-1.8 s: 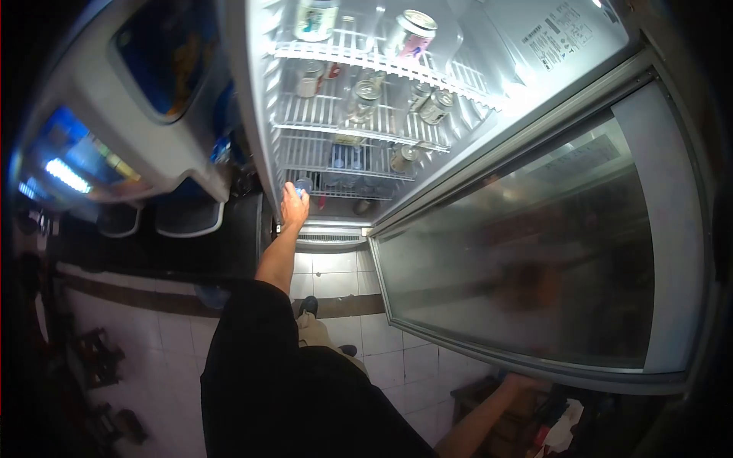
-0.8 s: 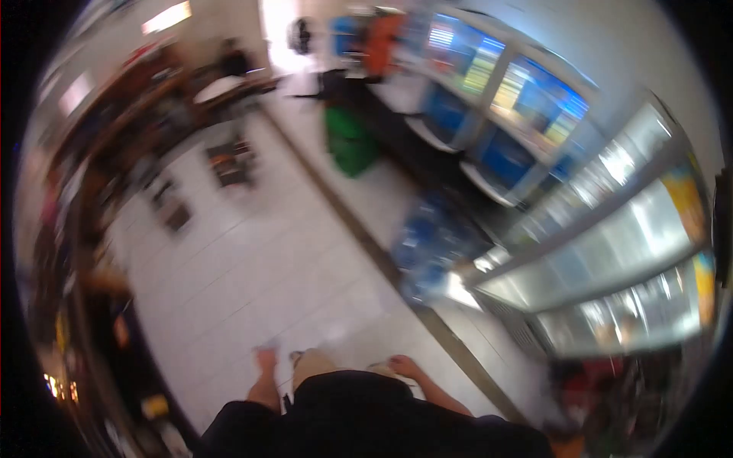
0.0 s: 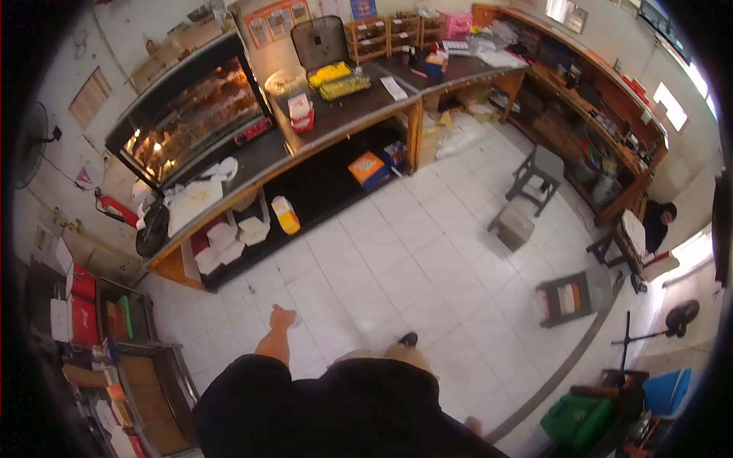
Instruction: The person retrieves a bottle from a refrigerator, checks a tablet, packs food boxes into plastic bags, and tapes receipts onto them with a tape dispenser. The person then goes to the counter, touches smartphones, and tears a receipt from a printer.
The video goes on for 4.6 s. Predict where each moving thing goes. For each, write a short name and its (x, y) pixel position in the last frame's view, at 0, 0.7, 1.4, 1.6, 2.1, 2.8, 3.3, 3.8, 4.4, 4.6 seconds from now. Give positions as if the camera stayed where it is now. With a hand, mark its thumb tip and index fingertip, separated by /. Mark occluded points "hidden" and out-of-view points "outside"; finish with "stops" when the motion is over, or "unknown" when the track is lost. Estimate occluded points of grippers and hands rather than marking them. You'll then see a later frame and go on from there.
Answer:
small clear water bottle: (292, 319) (324, 104) (334, 100) stops
left hand: (295, 311)/(276, 307) (324, 96)/(314, 95) (332, 87)/(321, 82) (372, 71)/(364, 67) (454, 82)/(444, 79) (496, 109)/(490, 116) (471, 114)/(460, 110) (475, 115)/(468, 123) (497, 115)/(493, 121) (497, 111)/(493, 118)
right hand: (464, 398)/(466, 400) (473, 265)/(473, 270) (518, 114)/(518, 115) (504, 86)/(503, 88) (452, 40)/(450, 35) (462, 55)/(462, 57) (460, 51)/(459, 46) (458, 52)/(455, 46) (463, 49)/(459, 46) (464, 46)/(460, 44)

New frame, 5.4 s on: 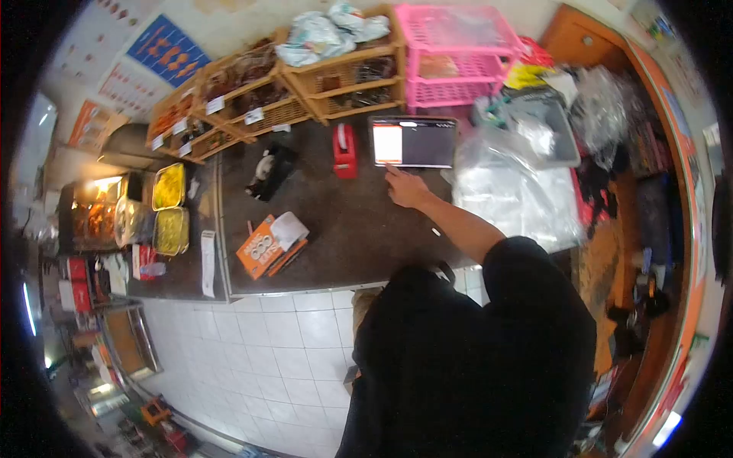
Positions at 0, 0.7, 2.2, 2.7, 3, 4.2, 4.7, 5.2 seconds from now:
clear plastic carrier bag: hidden (497, 160) (488, 166) (396, 178) (347, 197) (329, 311) (309, 318) (338, 302)
left hand: (361, 362)/(355, 358) (318, 330)/(322, 326) (352, 267)/(347, 253) (418, 200)/(407, 182) (336, 191)/(355, 184) (311, 299)/(297, 288) (275, 286)/(275, 301) (332, 312)/(301, 296)
right hand: (392, 189)/(391, 179) (520, 138)/(522, 139) (537, 155)/(535, 158) (402, 164)/(406, 160) (420, 192)/(430, 215) (333, 314)/(345, 317) (337, 297)/(346, 296) (340, 303)/(353, 306)

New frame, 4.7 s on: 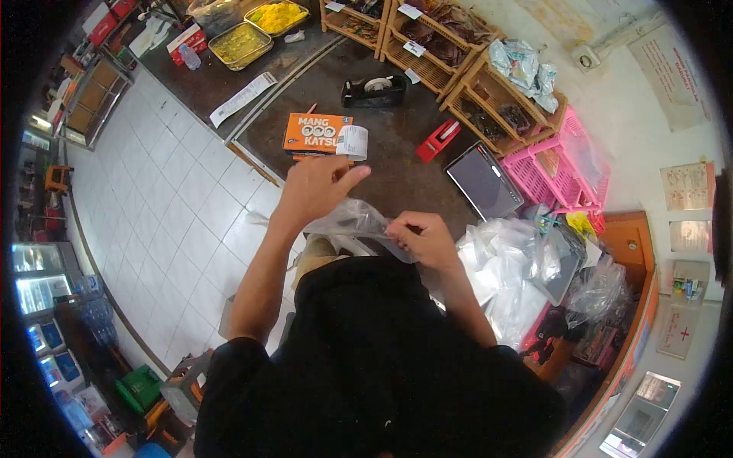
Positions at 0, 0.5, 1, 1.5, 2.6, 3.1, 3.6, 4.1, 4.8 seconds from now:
clear plastic carrier bag: (349, 223) (369, 234) (364, 230) (373, 234) (331, 227) (355, 222) (339, 221) (326, 213) (272, 193)
left hand: (361, 170)/(336, 180) (353, 237)/(337, 200) (356, 245)/(343, 213) (350, 205)/(347, 221) (291, 208)/(303, 190) (354, 230)/(349, 244) (304, 230)/(294, 239) (266, 207)/(257, 213) (229, 191)/(222, 190)
right hand: (391, 229)/(392, 235) (376, 236)/(379, 248) (371, 236)/(378, 247) (411, 221)/(409, 233) (348, 222)/(349, 229) (345, 242)/(353, 240) (376, 206)/(388, 203) (380, 203)/(391, 205) (361, 145)/(360, 159)

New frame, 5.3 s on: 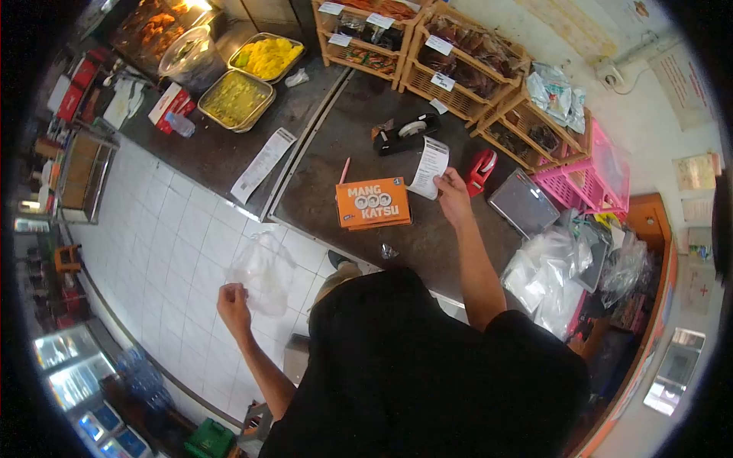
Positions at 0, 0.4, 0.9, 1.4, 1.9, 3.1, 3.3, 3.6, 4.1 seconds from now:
clear plastic carrier bag: (263, 273) (237, 255) (304, 216) (400, 270) (440, 264) (452, 275) (447, 264) (505, 272) (479, 266)
short white paper receipt: (429, 168) (435, 197) stops
orange Mang Katsu food box: (372, 202) (372, 202) (392, 206) (395, 273) (416, 263) stops
orange Mang Katsu food box: (376, 223) (376, 223) (376, 223) (376, 223) (376, 223) (420, 258) (432, 260) (469, 266) (469, 272)
left hand: (239, 284)/(240, 287) (205, 245)/(201, 242) (281, 215)/(282, 200) (343, 255)/(349, 228) (401, 264)/(405, 248) (418, 266)/(424, 250) (407, 244)/(409, 233) (471, 239)/(471, 234) (450, 246)/(444, 247)
right hand: (436, 178)/(437, 169) (397, 198)/(412, 167) (396, 232)/(386, 177) (404, 292)/(400, 253) (452, 307)/(452, 290) (430, 290)/(421, 262) (466, 297)/(467, 279) (498, 306)/(497, 300) (587, 243)/(595, 251)

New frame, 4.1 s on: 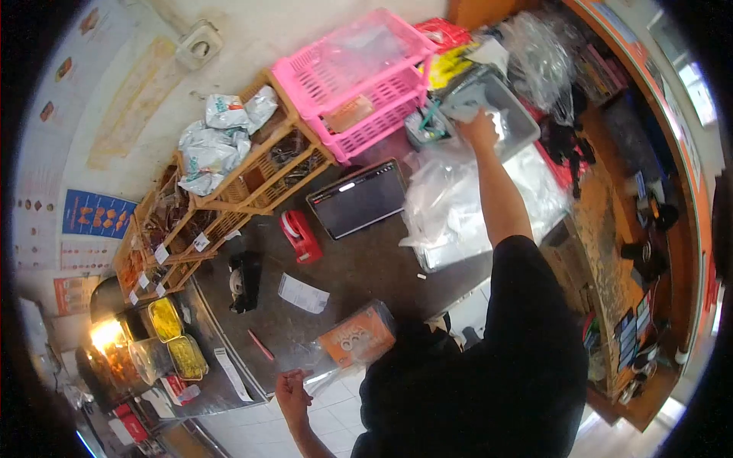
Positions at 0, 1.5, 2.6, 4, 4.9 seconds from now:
clear plastic carrier bag: (349, 341) (303, 403) (310, 414) (327, 358) (326, 405)
orange Mang Katsu food box: (360, 346) hidden (335, 375) hidden (340, 408)
orange Mang Katsu food box: (356, 335) (356, 335) (318, 392) (335, 342) (324, 402)
left hand: (296, 374)/(299, 374) (312, 372)/(298, 361) (279, 425)/(281, 422) (328, 352)/(321, 354) (300, 397)/(300, 408)
right hand: (464, 119)/(482, 110) (324, 350)/(322, 347) (341, 383)/(329, 382) (352, 364)/(334, 344) (368, 226)/(365, 225)

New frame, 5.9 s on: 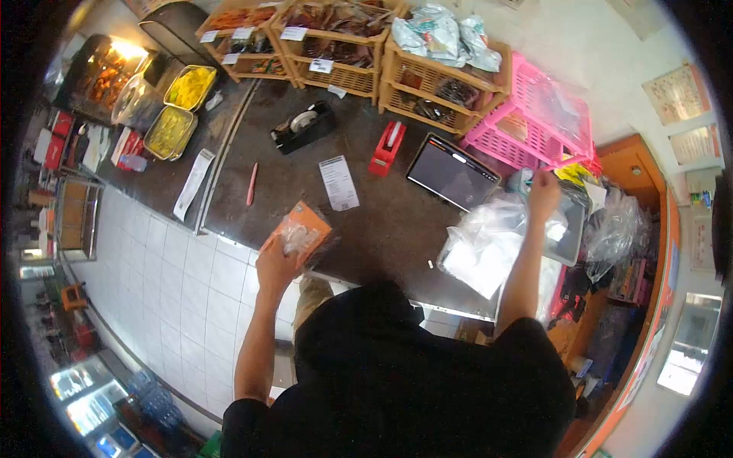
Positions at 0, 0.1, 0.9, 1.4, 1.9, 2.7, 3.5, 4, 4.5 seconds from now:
clear plastic carrier bag: (301, 235) (301, 237) (285, 246) (288, 241) (286, 240) (290, 237) stops
orange Mang Katsu food box: (308, 243) (309, 244) (295, 251) stops
orange Mang Katsu food box: (299, 232) (300, 235) (285, 240) stops
thin cable tie: (547, 169) (459, 168) (284, 238) stops
right hand: (537, 172)/(538, 172) (471, 179)/(468, 176) (297, 245)/(289, 238) (292, 236)/(293, 231) (291, 243)/(291, 241) stops

